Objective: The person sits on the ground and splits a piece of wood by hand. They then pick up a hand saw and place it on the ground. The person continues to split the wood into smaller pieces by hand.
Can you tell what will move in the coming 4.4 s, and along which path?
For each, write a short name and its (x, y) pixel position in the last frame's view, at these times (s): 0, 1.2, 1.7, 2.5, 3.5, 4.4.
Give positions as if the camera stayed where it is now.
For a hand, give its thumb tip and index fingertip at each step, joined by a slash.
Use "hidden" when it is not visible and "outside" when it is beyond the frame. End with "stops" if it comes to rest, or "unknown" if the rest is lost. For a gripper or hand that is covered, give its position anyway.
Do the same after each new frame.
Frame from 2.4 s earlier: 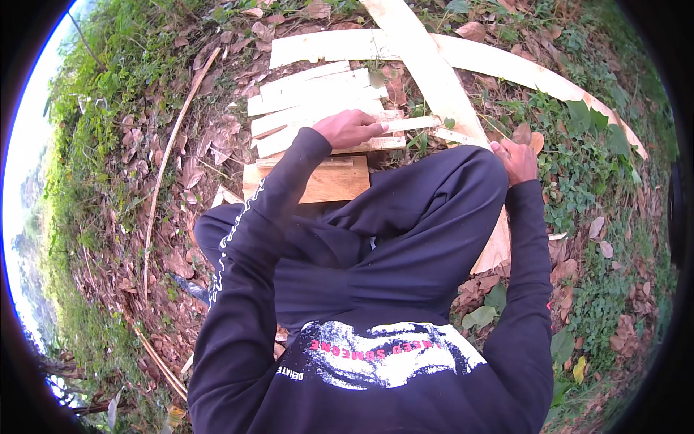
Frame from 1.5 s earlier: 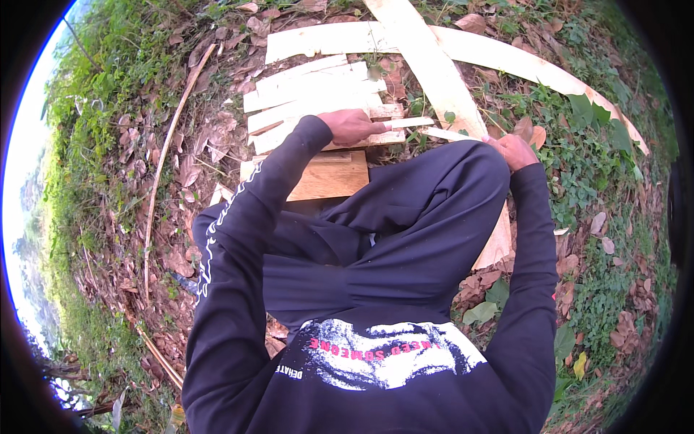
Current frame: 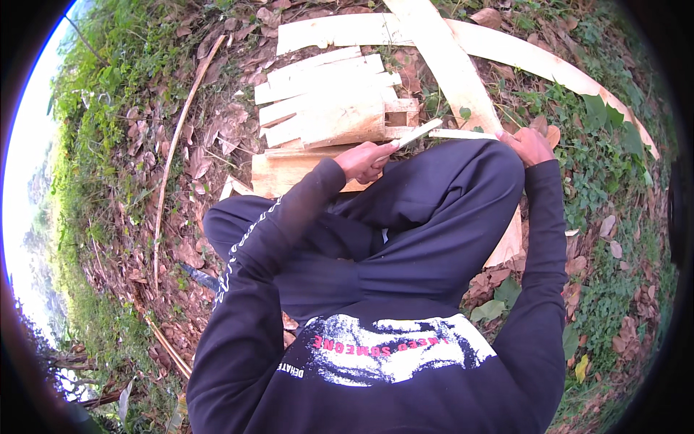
short pale wooden stick: (408, 138) (417, 122) (387, 82) (321, 85) (188, 166) (188, 166)
thin wooden strip with brown edge: (468, 135) (468, 124) (485, 111) (362, 99) (318, 110) (408, 53)
left hand: (396, 143)/(369, 161) (411, 142)/(402, 170) (369, 112)/(362, 131) (305, 85)/(325, 108) (243, 141)/(252, 133) (286, 138)/(271, 130)
right hand: (497, 133)/(520, 155) (498, 133)/(513, 154) (515, 134)/(531, 151) (372, 116)/(377, 134) (337, 146)/(333, 143) (421, 85)/(410, 85)

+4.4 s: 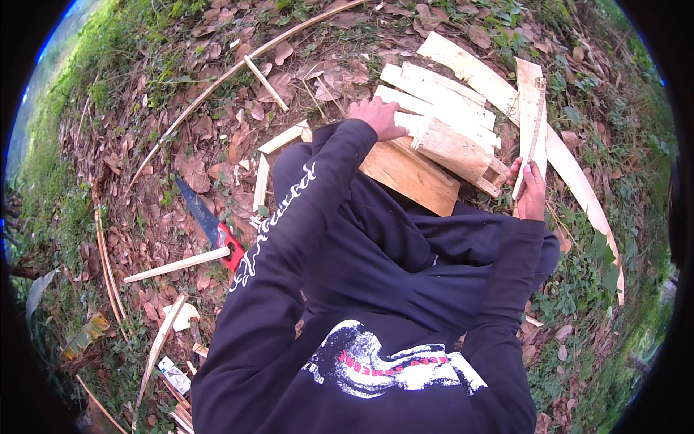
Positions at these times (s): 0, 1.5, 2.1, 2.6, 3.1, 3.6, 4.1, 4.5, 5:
thin wooden strip with brown edge: (532, 139) (464, 129) (459, 149) (464, 156) (465, 154) (456, 174) (472, 120) (455, 133) (462, 142)
wide tan wooden board: (407, 174) (459, 149) (454, 151) (455, 150) (453, 150) (424, 152) (473, 115) (481, 126) (482, 133)
left hand: (402, 128)/(385, 110) (439, 134)/(444, 117) (437, 148)/(438, 137) (438, 149)/(441, 134) (436, 147)/(441, 129) (383, 153)/(366, 139) (488, 140)/(475, 134) (445, 109)/(433, 104) (459, 120)/(449, 111)
right hand: (527, 165)/(518, 160) (496, 165)/(497, 142) (489, 183)/(490, 157) (490, 184)/(491, 157) (486, 183)/(489, 158) (465, 194)/(471, 166) (498, 169)/(506, 145) (491, 174)/(498, 149) (485, 179)/(510, 158)

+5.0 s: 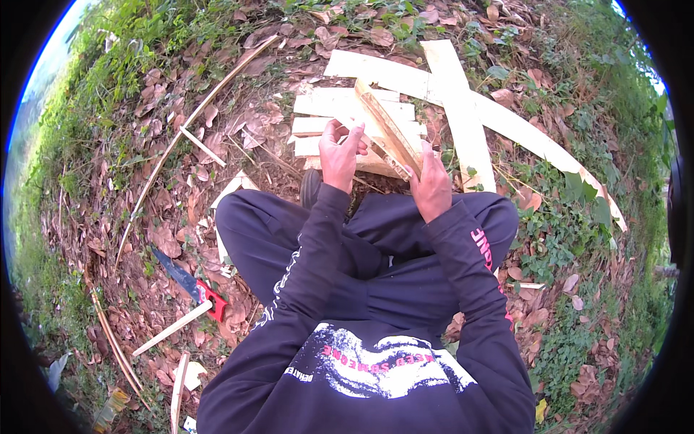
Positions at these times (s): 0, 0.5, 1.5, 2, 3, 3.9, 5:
thin wooden strip with brown edge: (373, 143) (355, 128) (370, 117) (370, 120) stops
left hand: (359, 124)/(351, 120) (353, 126)/(351, 110) (371, 119)/(357, 103) (369, 113)/(364, 110) (378, 114)/(365, 116) (373, 116)/(365, 116) (367, 123)/(353, 112)
right hand: (411, 169)/(427, 139) (406, 172)/(422, 143) (402, 169)/(423, 143) (406, 172)/(422, 145) (400, 174)/(408, 145) stops

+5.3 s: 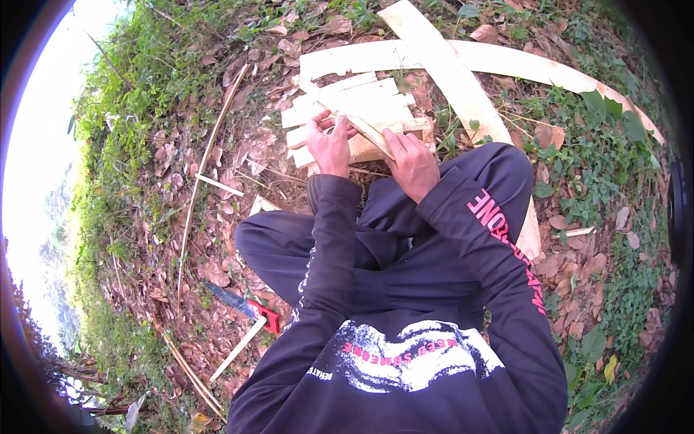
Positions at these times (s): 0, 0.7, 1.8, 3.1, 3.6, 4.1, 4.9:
thin wooden strip with brown edge: (345, 116) (349, 113) (341, 140) (386, 65) (494, 29) (455, 49) (437, 71)
wide tan wooden board: (360, 127) (362, 123) (327, 119) (398, 88) (493, 52) (460, 79) (430, 83)
narrow pale wooden slat: hidden hidden (319, 150) (317, 117) (317, 141) (334, 152) (335, 134)
left hand: (341, 114)/(328, 111) (348, 120)/(335, 116) (352, 120)/(333, 122) (335, 129)/(332, 130) (323, 145)/(321, 147) (330, 152)/(327, 152) (366, 150)/(362, 146)
right hand: (386, 157)/(387, 129) (384, 159)/(384, 131) (375, 143)/(376, 114) (428, 87)/(434, 73) (514, 53)/(519, 50) (475, 77)/(480, 71) (377, 147)/(368, 133)

